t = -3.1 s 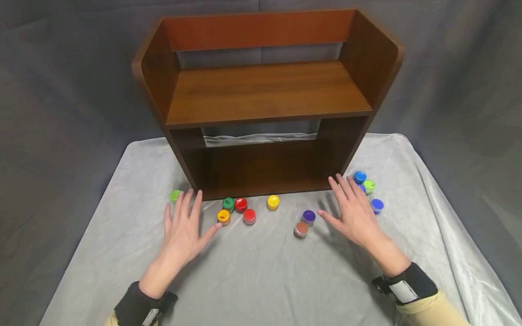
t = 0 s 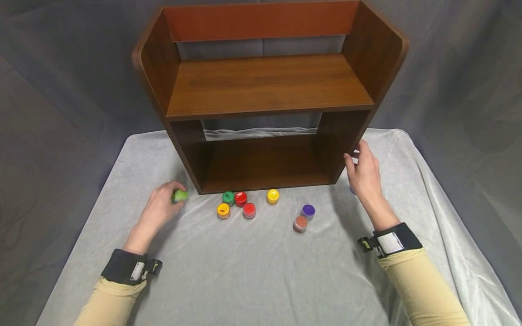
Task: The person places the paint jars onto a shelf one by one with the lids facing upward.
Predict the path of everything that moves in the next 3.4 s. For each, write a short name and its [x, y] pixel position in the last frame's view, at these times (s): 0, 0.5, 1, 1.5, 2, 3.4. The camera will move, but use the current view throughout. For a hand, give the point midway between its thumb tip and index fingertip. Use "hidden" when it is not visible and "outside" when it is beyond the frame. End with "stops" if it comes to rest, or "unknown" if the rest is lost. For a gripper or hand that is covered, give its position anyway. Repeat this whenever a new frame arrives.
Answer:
lime green paint jar: [180, 196] [183, 199] [184, 200] [184, 201] [185, 201] [196, 179]
left hand: [188, 194] [192, 196] [192, 197] [192, 197] [193, 198] [204, 178]

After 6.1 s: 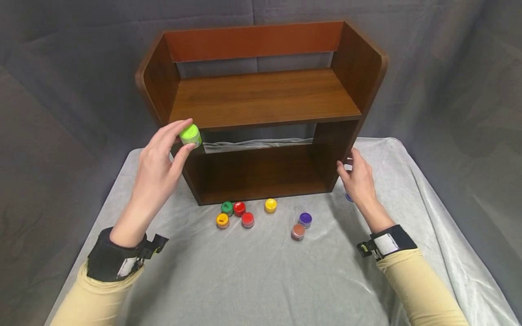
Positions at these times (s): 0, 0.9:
lime green paint jar: [191, 137] [189, 120]
left hand: [198, 136] [198, 121]

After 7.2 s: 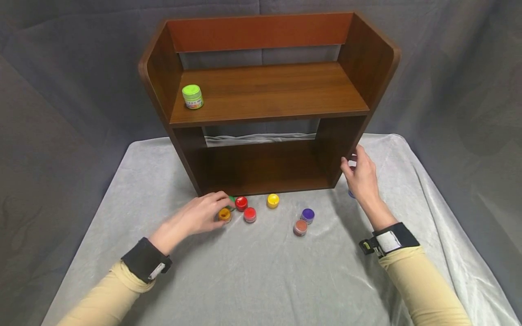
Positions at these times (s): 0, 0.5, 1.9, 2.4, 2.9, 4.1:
orange-yellow paint jar: [224, 215] [225, 215] [224, 206] [226, 200] [224, 195] [226, 172]
left hand: [233, 213] [231, 215] [232, 208] [233, 201] [232, 196] [233, 173]

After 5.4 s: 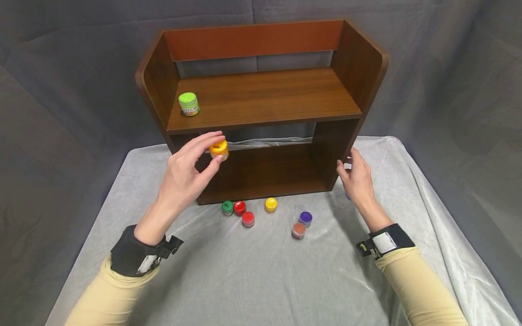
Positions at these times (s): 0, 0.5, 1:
orange-yellow paint jar: [219, 150] [217, 144] [217, 135]
left hand: [227, 150] [226, 145] [226, 136]

